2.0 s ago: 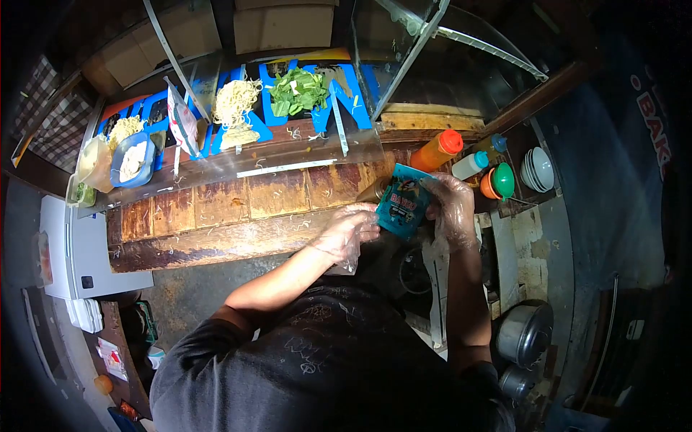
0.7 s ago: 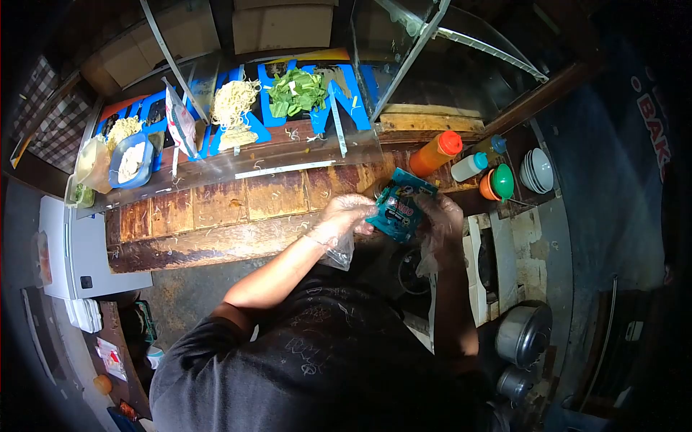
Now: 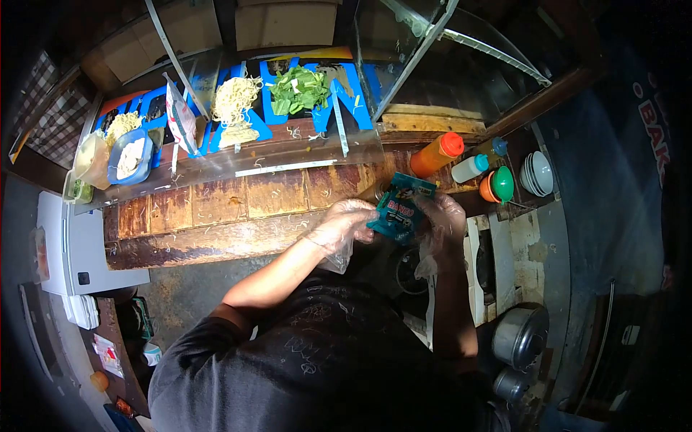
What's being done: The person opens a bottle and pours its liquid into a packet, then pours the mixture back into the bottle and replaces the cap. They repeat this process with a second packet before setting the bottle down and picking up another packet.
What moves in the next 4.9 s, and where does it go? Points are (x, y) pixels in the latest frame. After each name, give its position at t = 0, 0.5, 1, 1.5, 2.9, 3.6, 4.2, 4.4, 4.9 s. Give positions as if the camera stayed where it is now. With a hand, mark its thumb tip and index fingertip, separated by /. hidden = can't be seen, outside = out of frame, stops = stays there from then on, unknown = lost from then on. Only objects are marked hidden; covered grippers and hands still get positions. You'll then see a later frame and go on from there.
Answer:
teal sauce packet: (402, 208) (400, 214) (401, 222) (406, 229) (414, 211) (418, 204) (399, 198) (396, 194) (361, 197)
left hand: (370, 212)/(373, 210) (372, 217)/(373, 215) (369, 224)/(373, 221) (376, 228)/(379, 227) (372, 216)/(368, 205) (382, 230)/(384, 222) (361, 213)/(362, 207) (356, 211)/(358, 206) (338, 218)/(338, 207)
right hand: (420, 198)/(418, 194) (420, 207)/(418, 200) (422, 218)/(418, 208) (427, 230)/(423, 220) (419, 227)/(423, 226) (410, 220)/(411, 217) (407, 221)/(405, 219) (404, 224)/(401, 218) (381, 225)/(383, 220)

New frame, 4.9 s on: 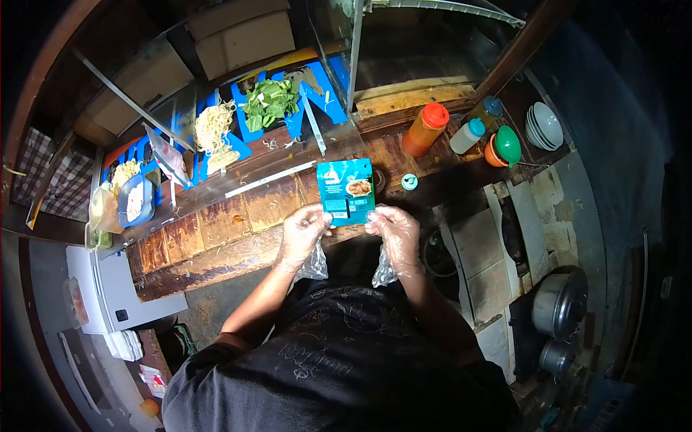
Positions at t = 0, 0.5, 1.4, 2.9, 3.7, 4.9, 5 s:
teal sauce packet: (346, 192) (350, 188) (344, 198) (336, 209) (292, 196) (271, 174) (271, 174)
left hand: (328, 217)/(327, 206) (327, 208)/(329, 205) (324, 218)/(325, 217) (318, 226)/(319, 223) (283, 211)/(284, 213) (264, 200)/(263, 197) (272, 206)/(271, 201)

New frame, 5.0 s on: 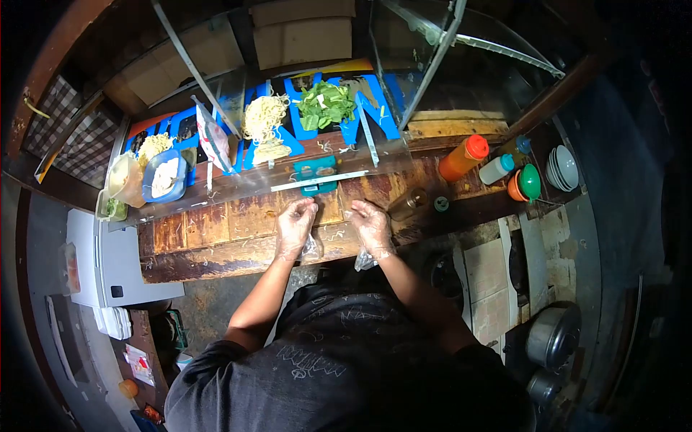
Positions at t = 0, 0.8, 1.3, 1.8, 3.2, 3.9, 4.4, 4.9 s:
teal and white nozzle cap: (441, 203) (442, 203) (440, 205) (451, 195) (418, 196) stops
left hand: (314, 207)/(312, 202) (394, 217)/(391, 197) (403, 219)/(399, 192) (408, 215)/(404, 187) stops
right hand: (348, 214)/(353, 202) (436, 220)/(443, 211) (438, 210)/(452, 198) (450, 202)/(462, 188) (416, 205)/(432, 193) (420, 204)/(432, 194) (425, 203)/(431, 184) (424, 204)/(437, 183)

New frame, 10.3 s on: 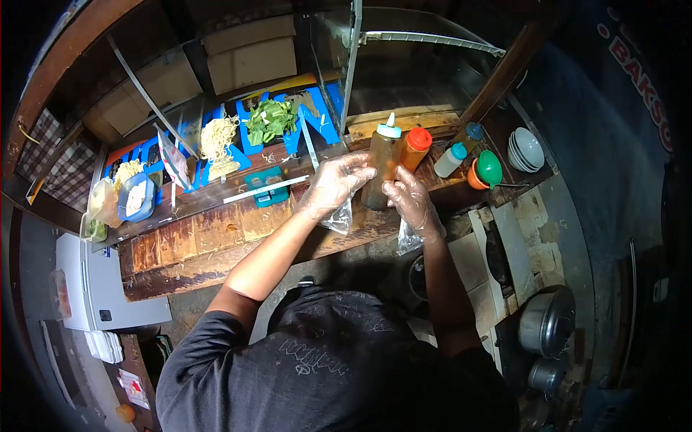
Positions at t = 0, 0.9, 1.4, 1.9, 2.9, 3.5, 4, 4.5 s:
teal and white nozzle cap: (389, 129) (393, 162) (385, 145) stops
left hand: (371, 173)/(368, 160) (379, 182)/(376, 165) (375, 168)/(370, 154) (373, 172)/(365, 157) (280, 225)/(267, 210) (243, 211)/(237, 201) (248, 209)/(245, 202) (255, 209)/(250, 206)
right hand: (386, 187)/(382, 170) (384, 189)/(391, 172) (377, 177)/(391, 161) (378, 184)/(393, 163) (312, 213)/(317, 191) (279, 198)/(290, 189) (286, 197)/(295, 198) (284, 198)/(289, 196)

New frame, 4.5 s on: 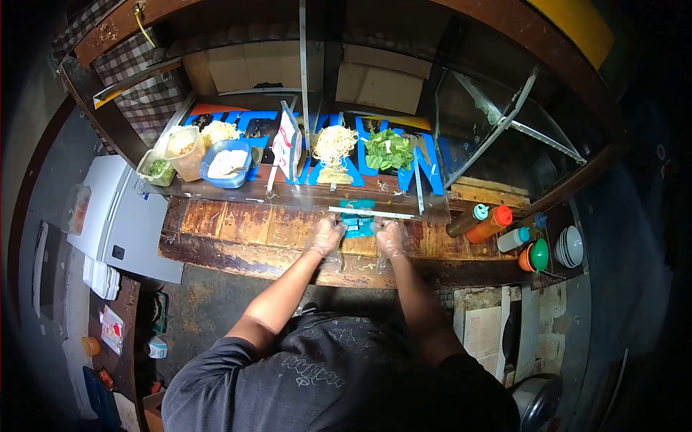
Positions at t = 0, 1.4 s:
teal sauce packet: (357, 218) (358, 245)
left hand: (345, 225)/(338, 219) (341, 248)/(340, 243)
right hand: (372, 224)/(375, 223) (374, 253)/(374, 248)

